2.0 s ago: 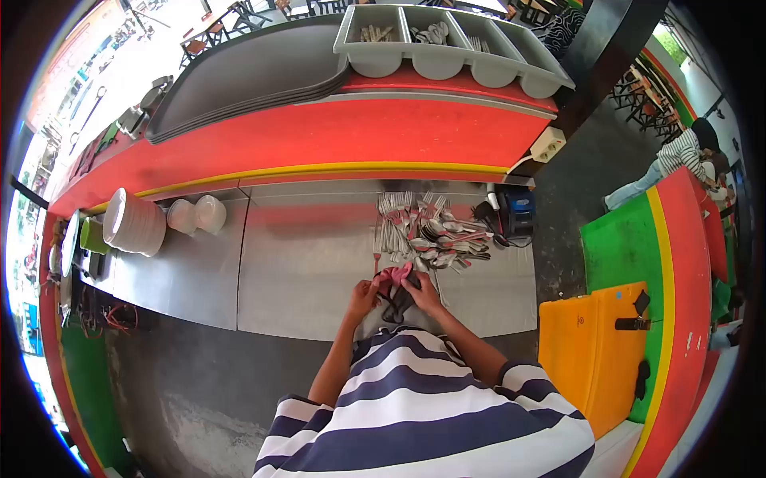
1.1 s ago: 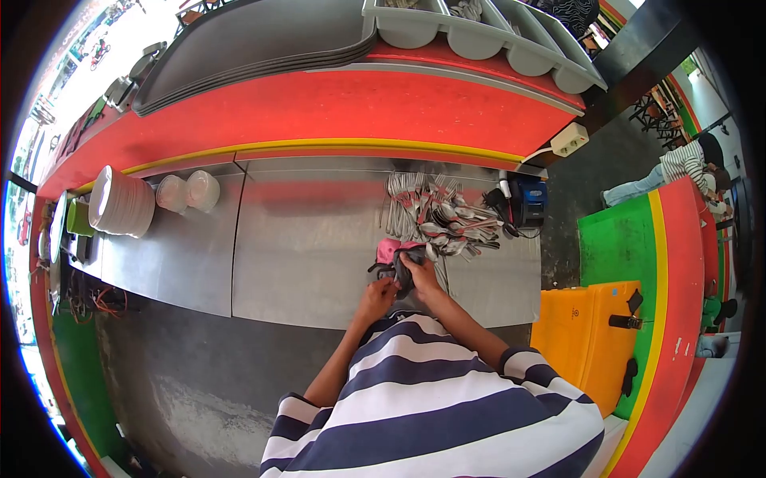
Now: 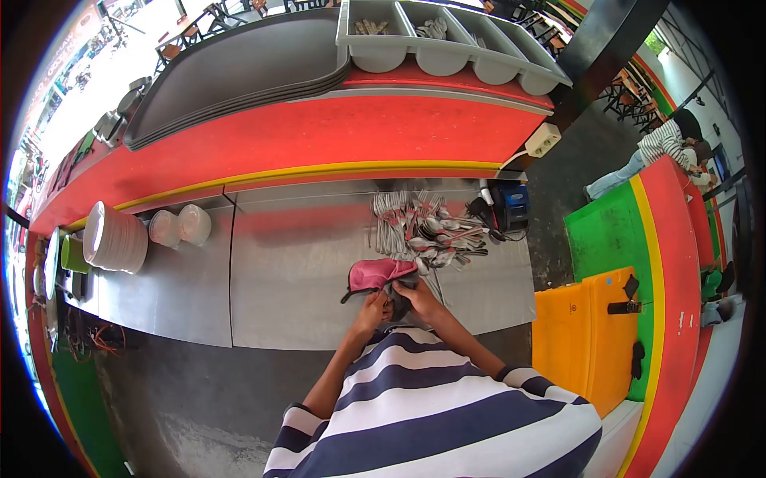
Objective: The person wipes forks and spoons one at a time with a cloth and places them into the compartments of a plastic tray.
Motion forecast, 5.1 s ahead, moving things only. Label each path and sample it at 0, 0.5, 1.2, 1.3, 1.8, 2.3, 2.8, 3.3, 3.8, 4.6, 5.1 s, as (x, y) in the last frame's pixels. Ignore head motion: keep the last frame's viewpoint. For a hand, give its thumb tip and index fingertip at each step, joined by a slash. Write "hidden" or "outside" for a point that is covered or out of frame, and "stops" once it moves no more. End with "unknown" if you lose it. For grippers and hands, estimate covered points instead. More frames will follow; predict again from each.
pink and grey cloth: (383, 283) (398, 263) (407, 267) (396, 276) (408, 262) (409, 263) (423, 257) (397, 274) (418, 256) (388, 286) (402, 273)
metal fork: (385, 293) (397, 284) (379, 260) (392, 270) (403, 280) (395, 278) (399, 276) (398, 280) (401, 279) (384, 292) (387, 294)
left hand: (385, 288)/(388, 301) (395, 297)/(392, 307) (378, 284)/(386, 300) (388, 284)/(394, 300) (399, 293)/(395, 300) (399, 287)/(396, 282) (390, 291)/(385, 298) (400, 283)/(401, 304) (393, 291)/(394, 305) (389, 298)/(393, 308) (385, 306)/(389, 315)
right hand: (395, 283)/(391, 281) (412, 251)/(410, 250) (418, 254)/(410, 253) (404, 275)/(398, 271) (416, 254)/(415, 253) (414, 252)/(413, 252) (434, 240)/(431, 241) (408, 267)/(408, 267) (416, 255)/(418, 250) (393, 284)/(391, 286) (400, 268)/(398, 266)

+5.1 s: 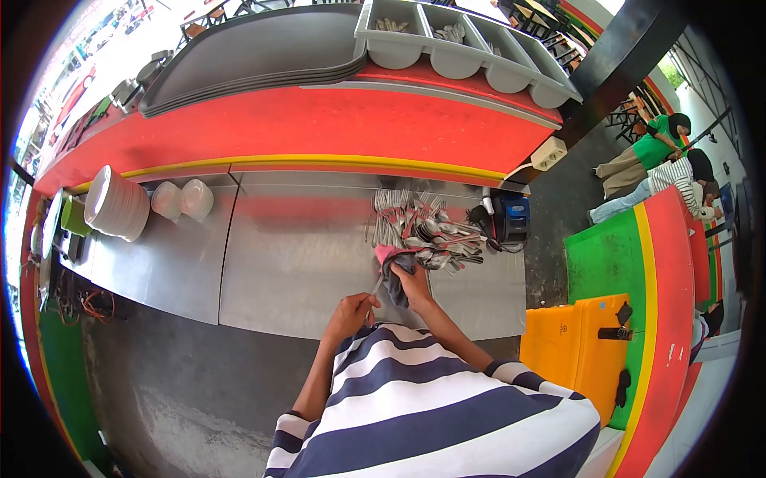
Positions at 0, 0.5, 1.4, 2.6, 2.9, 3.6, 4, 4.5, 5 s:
pink and grey cloth: (395, 269) (379, 303) (379, 303) (379, 303) (379, 303) (379, 303) (379, 303) (378, 317) (409, 304)
metal fork: (377, 287) (378, 254) (488, 74) (504, 36) (500, 45) hidden hidden hidden hidden
left hand: (373, 298)/(376, 309) (379, 271)/(384, 281) (482, 101)/(471, 101) (500, 52)/(499, 50) (503, 51)/(498, 50) (462, 122)/(454, 87) (367, 242)/(352, 230) (374, 292)/(362, 273) (373, 288)/(363, 270)
right hand: (393, 263)/(391, 261) (387, 268)/(380, 263) (487, 85)/(481, 85) (502, 48)/(503, 50) (503, 46)/(503, 48) (508, 56)/(511, 57) (486, 97)/(503, 77) (384, 317)/(381, 299) (426, 301)/(428, 285)

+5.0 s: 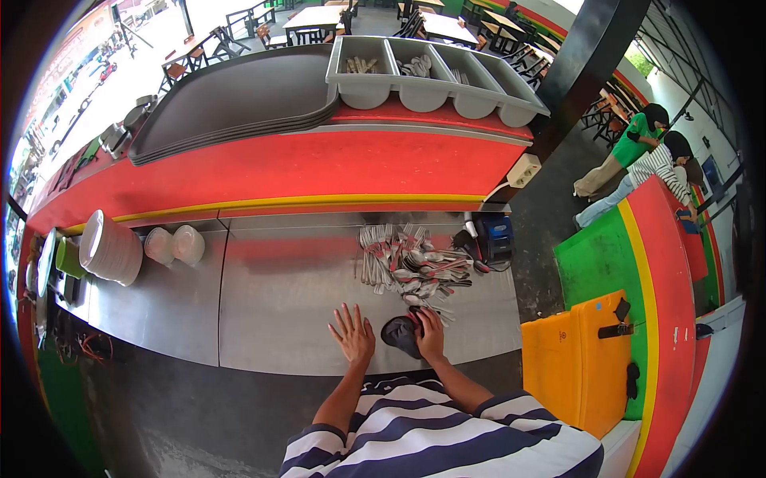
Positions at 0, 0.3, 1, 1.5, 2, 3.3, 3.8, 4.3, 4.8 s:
pink and grey cloth: (403, 333) (405, 333) (403, 331) (403, 330) (404, 330) (439, 293) (435, 282) (462, 261) (439, 312)
metal fork: hidden (357, 257) (357, 257) (356, 252) (352, 269) (443, 311) (454, 311) (437, 297) (439, 320)
left hand: (366, 321)/(355, 306) (366, 320)/(356, 304) (365, 292)/(354, 284) (355, 270)/(349, 273) (359, 288)/(354, 297) (450, 312)/(452, 314) (457, 324)/(457, 326) (440, 321)/(447, 329) (440, 325)/(450, 330)
right hand: (419, 329)/(419, 313) (421, 326)/(422, 310) (413, 324)/(422, 306) (413, 323)/(423, 306) (406, 340)/(423, 310) (447, 293)/(447, 295) (443, 282)/(442, 276) (471, 262)/(463, 259) (450, 312)/(443, 308)

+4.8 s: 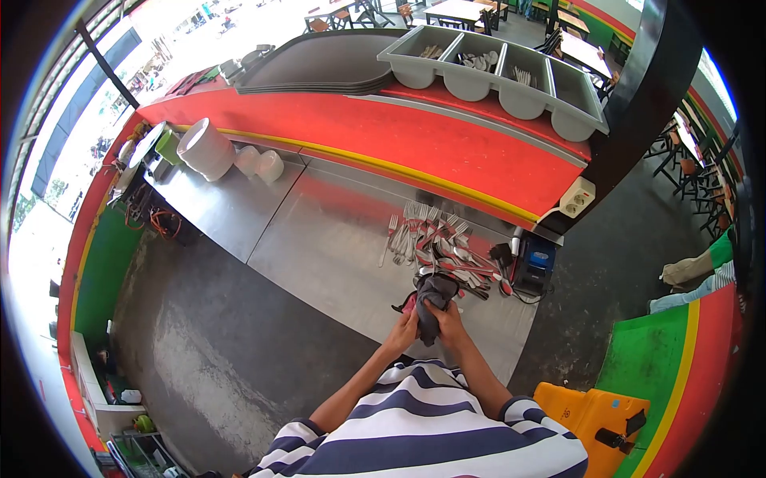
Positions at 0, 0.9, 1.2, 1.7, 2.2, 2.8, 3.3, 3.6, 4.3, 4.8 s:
pink and grey cloth: (430, 301) (463, 295) (477, 288) (452, 299) (465, 294) (440, 307) (453, 303) (467, 296) (442, 303) (425, 318)
metal fork: (418, 304) (438, 313) (434, 306) (436, 308) (440, 312) (434, 295) (433, 325) (438, 323) (433, 296) (406, 298)
left hand: (415, 308)/(424, 319) (421, 332)/(423, 333) (417, 319)/(417, 329) (433, 314)/(435, 327) (434, 324)/(431, 333) (425, 321)/(428, 329) (432, 334)/(431, 343) (431, 337)/(427, 348) (432, 327)/(431, 334) (413, 297)/(412, 303)
right hand: (428, 299)/(426, 294) (469, 280)/(464, 278) (490, 275)/(477, 273) (444, 297)/(444, 295) (458, 289)/(462, 284) (434, 309)/(432, 301) (449, 296)/(452, 291) (458, 291)/(466, 286) (433, 307)/(437, 298) (413, 329)/(422, 302)

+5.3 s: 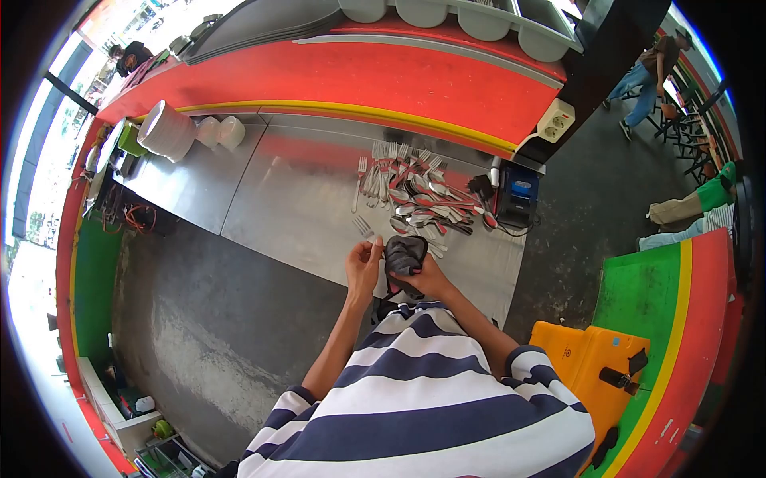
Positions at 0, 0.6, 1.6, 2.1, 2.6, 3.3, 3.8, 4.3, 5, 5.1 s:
pink and grey cloth: (405, 261) (418, 256) (422, 254) (399, 256) stops
metal fork: (369, 237) (367, 255) (383, 258) (412, 227) (466, 97) outside outside outside hidden hidden
left hand: (377, 237)/(381, 248) (359, 237)/(372, 246) (375, 274)/(382, 285) (403, 250)/(411, 266) (452, 138)/(447, 139) outside (500, 6)/(495, 4) (495, 2)/(488, 4) (387, 145)/(380, 136) (365, 185)/(356, 180)
right hand: (392, 277)/(395, 248) (409, 252)/(409, 241) (412, 246)/(412, 242) (406, 245)/(397, 242) (454, 112)/(447, 112) outside outside outside (447, 125)/(452, 108) (407, 216)/(406, 196)

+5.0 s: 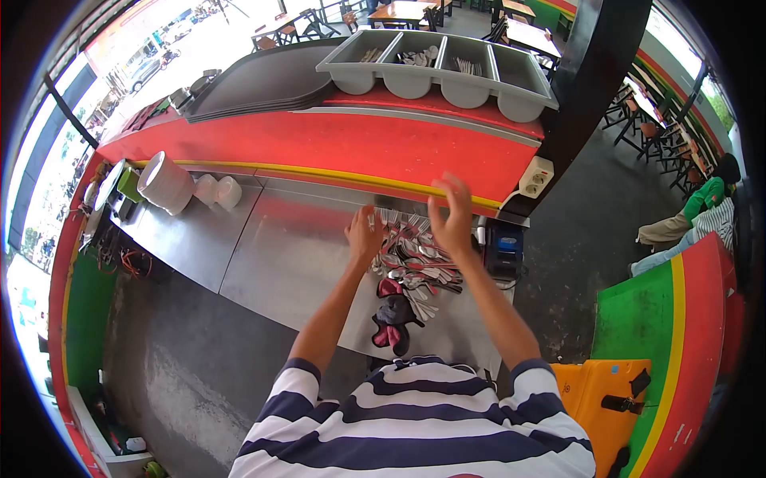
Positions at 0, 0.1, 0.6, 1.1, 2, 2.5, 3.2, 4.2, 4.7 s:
pink and grey cloth: (393, 318) (393, 318) (389, 310) (388, 303) (371, 326) (379, 309) (396, 299) (394, 296) (422, 281)
metal fork: (354, 243) (353, 242) (345, 255) (340, 267) (365, 316) (364, 320) (354, 309) (376, 317) (380, 315)
left hand: (378, 216)/(371, 207) (358, 252)/(349, 246) (343, 269)/(335, 270) (346, 290)/(338, 294) (361, 334)/(364, 340) (364, 330)/(364, 336) (349, 327)/(354, 337) (377, 326)/(376, 329) (374, 331)/(376, 334)
right hand: (432, 199)/(436, 183) (399, 283)/(397, 265) (380, 337)/(372, 319) (378, 315)/(385, 298) (364, 323)/(367, 319) (377, 298)/(378, 297) (405, 285)/(396, 282) (391, 285)/(390, 282) (413, 276)/(420, 269)

